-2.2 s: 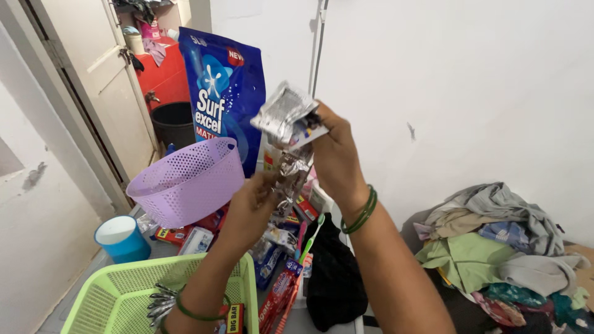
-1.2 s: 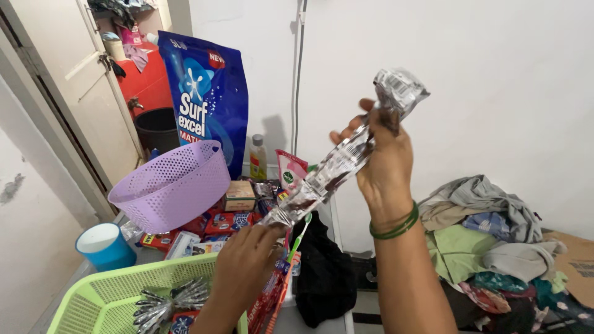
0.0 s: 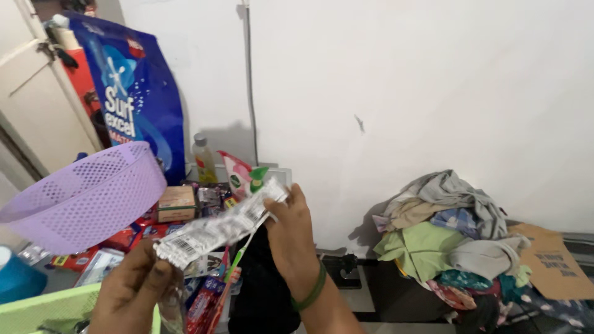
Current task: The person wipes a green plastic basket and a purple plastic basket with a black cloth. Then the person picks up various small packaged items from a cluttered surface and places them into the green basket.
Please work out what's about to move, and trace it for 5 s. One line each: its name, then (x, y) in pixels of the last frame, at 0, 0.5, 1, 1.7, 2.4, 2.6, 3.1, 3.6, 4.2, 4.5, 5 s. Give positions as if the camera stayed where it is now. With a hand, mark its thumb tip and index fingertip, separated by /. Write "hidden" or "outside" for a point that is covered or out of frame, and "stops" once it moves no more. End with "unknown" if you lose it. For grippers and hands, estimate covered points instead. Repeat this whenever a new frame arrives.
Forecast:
long silver sachet strip: (221, 227) (130, 268) (138, 238) outside outside outside outside outside outside stops
white printed sachet strip: (202, 265) (202, 265) (202, 265) (202, 265) (202, 265) (202, 265) (202, 265) (202, 265) (202, 265) (173, 259) (192, 242)
left hand: (167, 263)/(177, 248) (53, 250)/(79, 224) (18, 300)/(55, 268) outside outside outside outside outside/(7, 332) (128, 326)/(129, 268) (160, 306)/(150, 261) (139, 282)/(125, 248)
right hand: (267, 200)/(272, 180) outside/(99, 282) (89, 264)/(84, 234) outside outside outside outside/(27, 333) outside/(33, 325) (186, 272)/(185, 251) (179, 275)/(172, 245) (167, 248)/(178, 215)

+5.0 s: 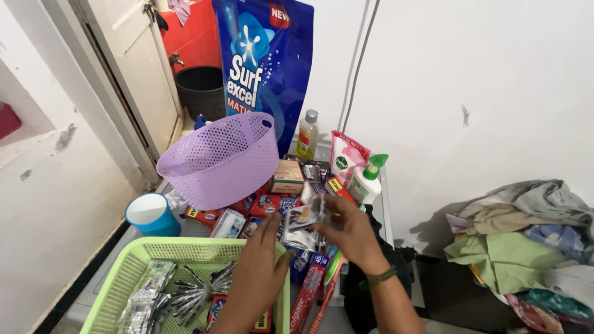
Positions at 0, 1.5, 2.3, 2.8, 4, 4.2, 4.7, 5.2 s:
white printed sachet strip: (303, 221) (307, 225) (207, 267) (198, 275) (205, 257) (208, 261) (197, 260) (190, 263)
left hand: (288, 254)/(275, 220) (296, 269)/(285, 223) (162, 243)/(168, 221) (175, 291)/(182, 256) (145, 282)/(171, 250) (146, 278)/(166, 249) (192, 307)/(203, 265) (223, 314)/(230, 266)
right hand: (315, 228)/(321, 197) (312, 236)/(319, 217) (241, 286)/(227, 264) (216, 288)/(208, 262) (226, 254)/(226, 247) (232, 267)/(231, 257) (253, 281)/(252, 275) (250, 295)/(247, 275)

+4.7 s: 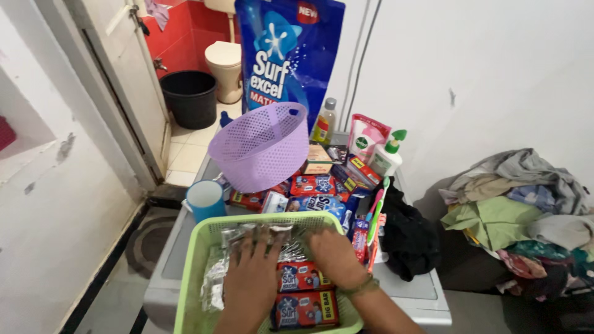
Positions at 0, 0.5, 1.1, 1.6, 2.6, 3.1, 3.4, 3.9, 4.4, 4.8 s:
red Surf Excel soap bar: (314, 185) (314, 185) (314, 185) (314, 185) (314, 185) (314, 185) (308, 185) (325, 188) (325, 197) (344, 207)
left hand: (279, 268)/(279, 232) (304, 270)/(299, 232) (374, 246)/(369, 210) (383, 223)/(375, 193) (362, 227)/(355, 201) (352, 218)/(343, 186) (331, 217)/(317, 184) (329, 215)/(311, 188) (327, 191)/(300, 168) (302, 216)/(289, 183)
right hand: (316, 244)/(312, 240) (329, 248)/(323, 232) (411, 221)/(410, 214) (382, 223)/(381, 206) (379, 216)/(374, 206) (369, 192)/(366, 181) (329, 195)/(326, 172) (339, 186)/(343, 183) (349, 223)/(350, 185) (347, 223)/(353, 190)

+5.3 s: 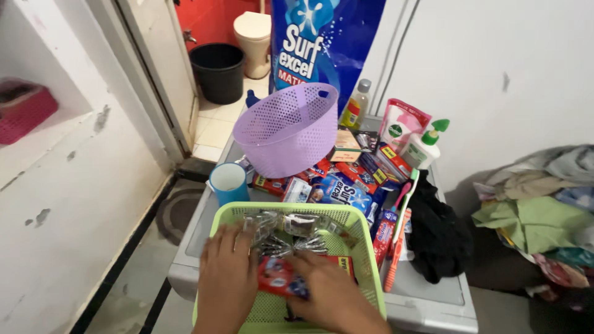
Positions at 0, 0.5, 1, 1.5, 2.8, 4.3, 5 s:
red Surf Excel soap bar: (283, 278) (261, 290) (264, 297) (281, 299) stops
purple plastic basket: (288, 131) (288, 131) (288, 131) (288, 131) (298, 135) (313, 130) (313, 130)
blue plastic cup: (228, 184) (228, 184) (228, 184) (228, 184) hidden (215, 201) (212, 209)
bunch of silver sachets: (245, 166) (245, 166) (245, 166) (245, 166) (245, 166) (245, 166) (257, 159)
left hand: (253, 255)/(253, 224) (241, 268)/(243, 241) (241, 270)/(238, 243) (258, 289)/(256, 259) (247, 209)/(245, 170) (220, 177)/(227, 177) (244, 182)/(237, 161)
right hand: (294, 304)/(287, 257) (274, 288)/(260, 269) (292, 326)/(279, 280) (300, 323)/(299, 282) (286, 168)/(289, 161) (199, 195)/(229, 172) (264, 177)/(271, 171)

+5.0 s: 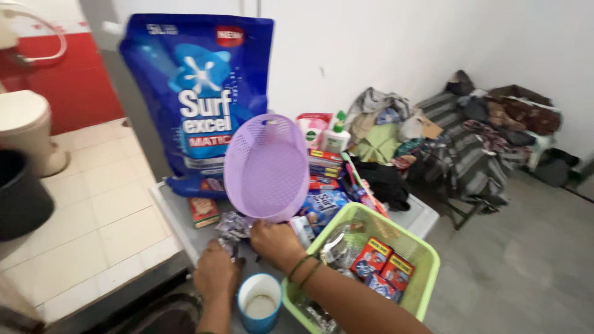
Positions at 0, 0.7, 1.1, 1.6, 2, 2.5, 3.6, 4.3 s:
bunch of silver sachets: (236, 230) (218, 240) (238, 234) (379, 254) (380, 255) (391, 267) stops
green plastic basket: (364, 274) (364, 274) (364, 274) (364, 274) (364, 274) (364, 274) (380, 307) outside
left hand: (243, 260)/(216, 248) (204, 249)/(210, 245) (243, 250)/(231, 230) (381, 274)/(371, 235) (385, 270)/(378, 244) (359, 320)/(333, 291) outside outside
right hand: (262, 239)/(261, 230) (245, 259)/(248, 253) (266, 302)/(259, 290) (414, 263)/(395, 224) (409, 263)/(395, 242) (422, 315)/(404, 288) outside outside

